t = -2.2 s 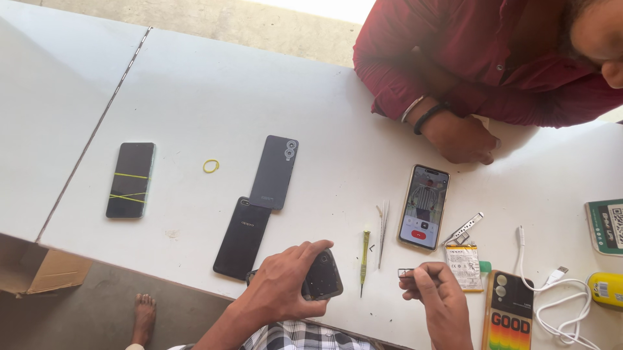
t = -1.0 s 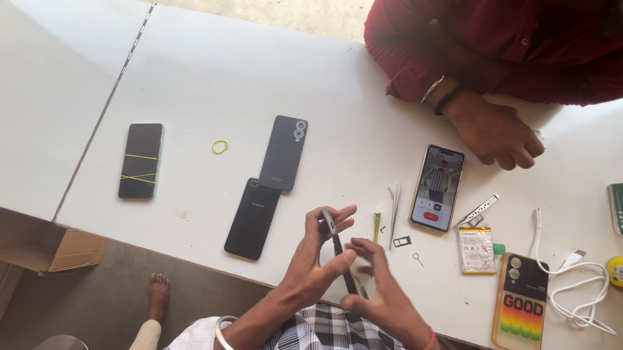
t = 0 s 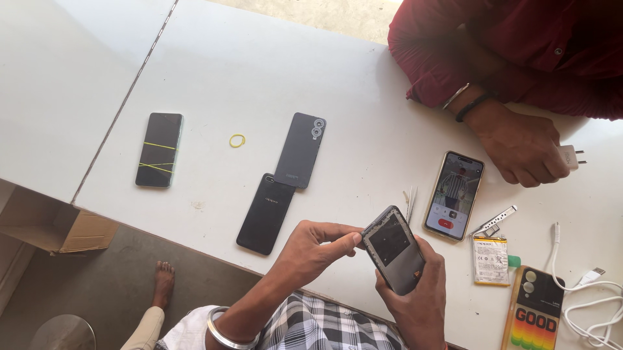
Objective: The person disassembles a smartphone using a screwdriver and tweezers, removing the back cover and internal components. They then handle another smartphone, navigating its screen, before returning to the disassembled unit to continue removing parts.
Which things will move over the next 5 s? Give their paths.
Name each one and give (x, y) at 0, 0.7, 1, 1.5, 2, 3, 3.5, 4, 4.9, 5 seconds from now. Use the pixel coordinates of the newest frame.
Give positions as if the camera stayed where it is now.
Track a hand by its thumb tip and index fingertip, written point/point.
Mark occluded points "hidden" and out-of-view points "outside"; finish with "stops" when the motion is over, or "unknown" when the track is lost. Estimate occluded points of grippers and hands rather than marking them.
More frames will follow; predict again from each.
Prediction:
smartphone with exposed battery and circuit board: (394, 251) (390, 260) (385, 271) (388, 283) (386, 283) (379, 278) (366, 260) (365, 287) (374, 280) (375, 278)
left hand: (358, 238)/(365, 235) (363, 247)/(369, 241) (368, 242)/(365, 225) (368, 262)/(364, 237) (368, 264)/(360, 240) (374, 262)/(375, 248) (360, 258)/(358, 240) (364, 278)/(360, 251) (362, 284)/(361, 263) (361, 286)/(358, 263)
right hand: (377, 275)/(418, 236) (375, 291)/(402, 245) (371, 310)/(368, 257) (385, 326)/(373, 263) (386, 325)/(370, 265) (377, 314)/(364, 268) (425, 255)/(440, 232) (373, 329)/(361, 267) (352, 290)/(366, 255) (352, 290)/(366, 256)

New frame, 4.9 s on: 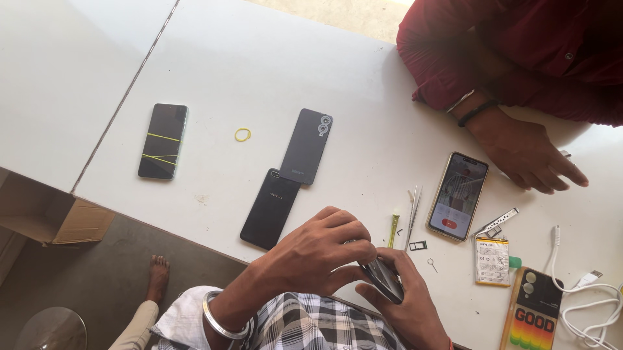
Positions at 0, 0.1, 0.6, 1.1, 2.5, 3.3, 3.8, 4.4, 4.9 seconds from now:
smartphone with exposed battery and circuit board: (381, 277) (381, 275) (350, 284) (346, 271) (378, 276) (383, 275) (379, 274) (376, 264) (376, 256)
left hand: (370, 281)/(370, 259) (369, 283)/(366, 259) (361, 276)/(346, 254) (362, 269)/(351, 248) (367, 277)/(360, 254) (372, 278)/(368, 251) (371, 275)/(366, 247) (372, 261)/(364, 231) (377, 241)/(364, 196)
right hand: (357, 287)/(371, 252) (357, 286)/(371, 253) (429, 245)/(425, 236) (422, 221)/(475, 214) (351, 287)/(361, 249) (359, 282)/(372, 251) (357, 283)/(367, 257) (366, 280)/(362, 255) (387, 250)/(369, 235)

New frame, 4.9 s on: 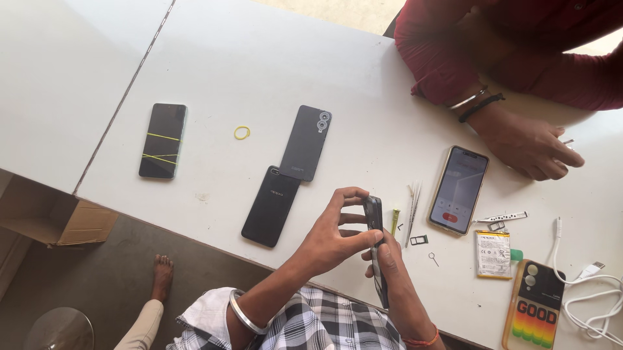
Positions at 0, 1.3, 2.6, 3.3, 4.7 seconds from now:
smartphone with exposed battery and circuit board: (377, 251) (369, 236) stops
black plastic phone mid-frame: hidden (368, 236) (346, 224) (301, 206) hidden
black motherboard cover plate: hidden (377, 207) (369, 214) (356, 214) (351, 170)
left hand: (377, 236)/(364, 192) (357, 213)/(361, 188) (335, 207)/(334, 185) (297, 186)/(295, 162) (341, 166)/(337, 161)
right hand: (388, 244)/(370, 230) (394, 234)/(373, 221) (398, 231)/(381, 220) (381, 242)/(397, 224) (442, 234)/(474, 223)

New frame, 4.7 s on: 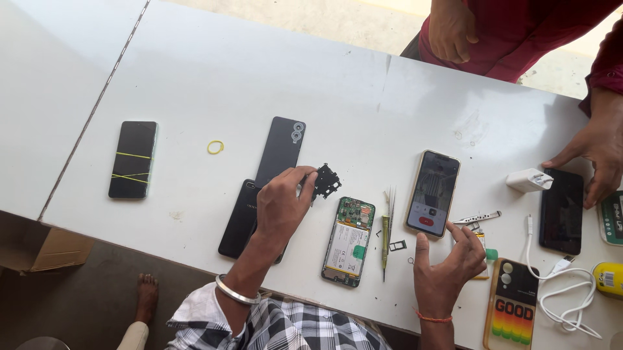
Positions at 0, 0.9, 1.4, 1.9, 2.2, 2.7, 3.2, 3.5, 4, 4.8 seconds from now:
left hand: (314, 177)/(311, 172) (343, 201)/(342, 188) (352, 224)/(345, 197) (350, 225)/(340, 198) (347, 226)/(341, 202) (347, 225)/(343, 205) (348, 225)/(348, 207) (346, 222)/(345, 201) (341, 212)/(343, 204) (341, 208)/(341, 201)
right hand: (419, 238)/(449, 226) (377, 248)/(392, 236) (384, 247)/(396, 229) (377, 251)/(390, 241) (357, 264)/(376, 241) (355, 263)/(375, 238) (359, 261)/(373, 237) stops

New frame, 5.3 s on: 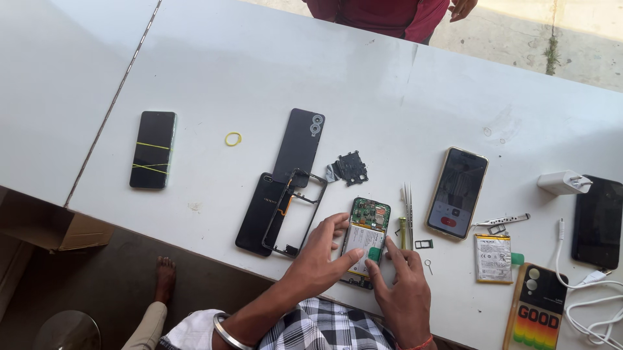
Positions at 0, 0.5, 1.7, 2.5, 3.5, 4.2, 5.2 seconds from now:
smartphone with exposed battery and circuit board: (365, 243) (384, 275) (358, 252) stops
left hand: (359, 251)/(344, 213) (374, 268)/(377, 248) (351, 217)/(355, 204) (353, 215)/(353, 207) (353, 219)/(351, 199) (351, 220)/(349, 194) (351, 220)/(353, 194)
right hand: (369, 264)/(389, 237) (395, 283)/(404, 265) (397, 268)/(405, 257) stops

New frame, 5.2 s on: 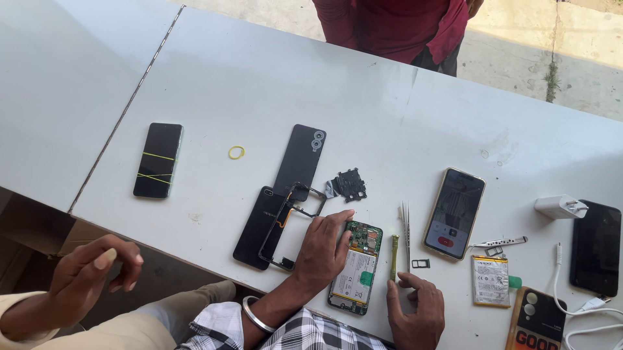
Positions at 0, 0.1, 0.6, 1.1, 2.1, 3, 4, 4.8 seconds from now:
yellow-green screwdriver: (394, 261) (394, 261) (393, 260) (423, 265) (410, 264) (406, 274) (452, 271) (467, 265)
left hand: (349, 236)/(350, 210) (348, 235)/(349, 210) (348, 235)/(350, 212) (350, 233)/(352, 223) (334, 281)/(334, 267) (332, 280)/(331, 272) (330, 277)/(329, 273) (331, 275)/(329, 272)
right hand: (390, 286)/(401, 275) (390, 285)/(402, 274) (388, 279)/(403, 272) (417, 278)/(418, 272) (403, 270)/(401, 263) (397, 280)/(410, 262) (434, 254)/(455, 240) (464, 268)/(470, 253)

